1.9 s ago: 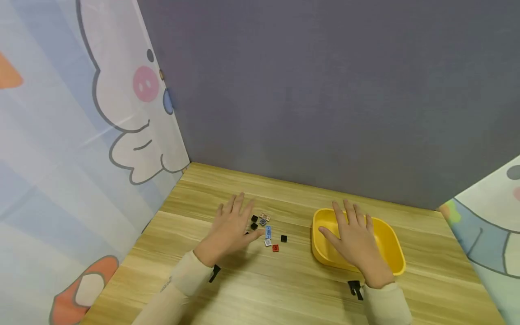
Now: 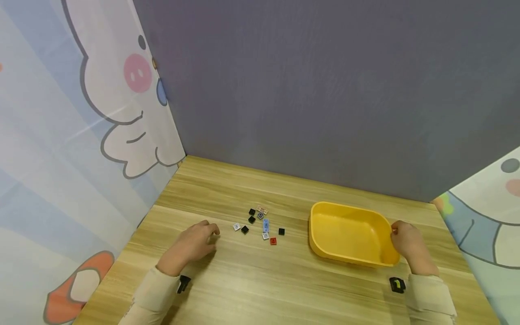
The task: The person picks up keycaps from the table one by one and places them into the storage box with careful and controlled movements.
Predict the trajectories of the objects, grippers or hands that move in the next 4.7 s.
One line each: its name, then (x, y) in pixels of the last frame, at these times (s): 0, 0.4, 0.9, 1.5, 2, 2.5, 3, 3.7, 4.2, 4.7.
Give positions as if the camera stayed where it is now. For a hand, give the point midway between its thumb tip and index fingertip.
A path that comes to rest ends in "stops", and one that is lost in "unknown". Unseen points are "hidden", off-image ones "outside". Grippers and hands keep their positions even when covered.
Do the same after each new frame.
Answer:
white keycap: (236, 227) (236, 227) (236, 227) (237, 226) (237, 225) (263, 208) (306, 205) (319, 236) stops
left hand: (213, 248) (209, 249) (222, 236) (231, 235) (231, 232) (260, 214) (304, 210) (337, 215) (302, 211) (261, 215)

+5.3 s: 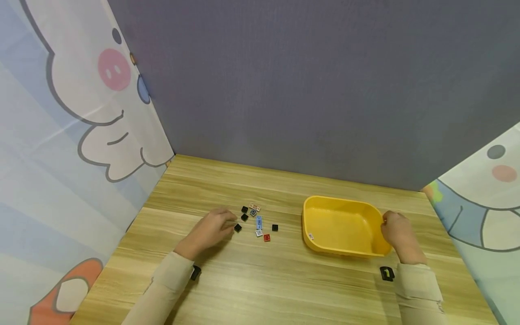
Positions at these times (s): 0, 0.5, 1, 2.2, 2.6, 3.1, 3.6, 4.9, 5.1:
black keycap: (237, 227) (238, 227) (243, 222) (322, 211) (312, 231) stops
left hand: (232, 229) (234, 231) (239, 227) (322, 216) (324, 214) (303, 212) (247, 204) (241, 212) (241, 212)

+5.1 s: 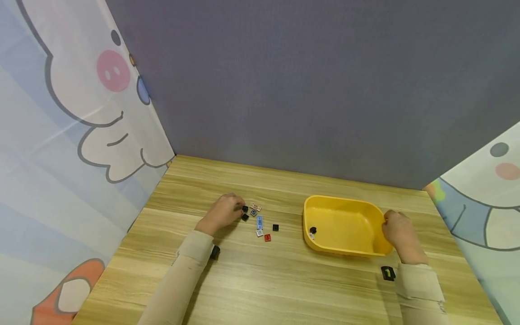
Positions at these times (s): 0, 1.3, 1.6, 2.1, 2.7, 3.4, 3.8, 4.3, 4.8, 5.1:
black keycap: (245, 209) (305, 204) (321, 209) (309, 222) stops
translucent pink keycap: (257, 208) (257, 208) (257, 208) (257, 208) (257, 208) (257, 208) (257, 208) (255, 207) (258, 201) (280, 200)
left hand: (241, 212) (304, 207) (321, 213) (318, 212) (274, 206) (245, 205) (248, 208) (249, 208) (253, 205) (276, 202)

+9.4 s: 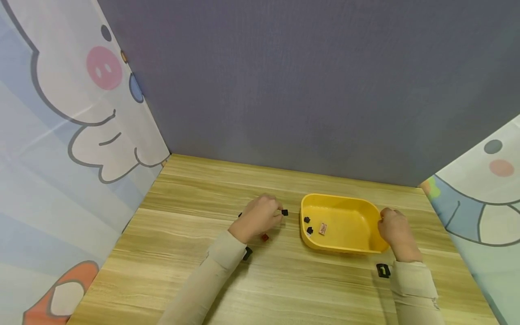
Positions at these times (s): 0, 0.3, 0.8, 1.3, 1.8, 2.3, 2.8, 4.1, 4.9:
black keycap: (284, 212) (303, 210) (321, 212) (309, 225) stops
red keycap: (265, 237) (265, 237) (265, 237) (265, 237) (265, 237) (265, 237) (264, 237) (284, 224) hidden
left hand: (282, 216) (302, 215) (321, 217) (319, 217) (292, 220) (267, 233) (261, 240) (282, 230) (324, 235)

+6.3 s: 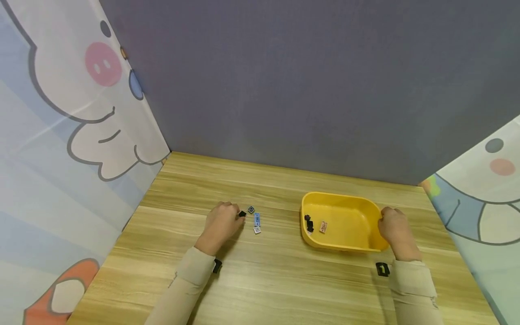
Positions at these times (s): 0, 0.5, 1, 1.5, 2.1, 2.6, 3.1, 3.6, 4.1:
black keycap: (242, 214) (241, 213) (246, 210) (281, 204) (332, 207) (324, 207) (316, 206) stops
left hand: (238, 222) (236, 223) (242, 219) (279, 209) (330, 214) (332, 216) (314, 210) (272, 206) (246, 215)

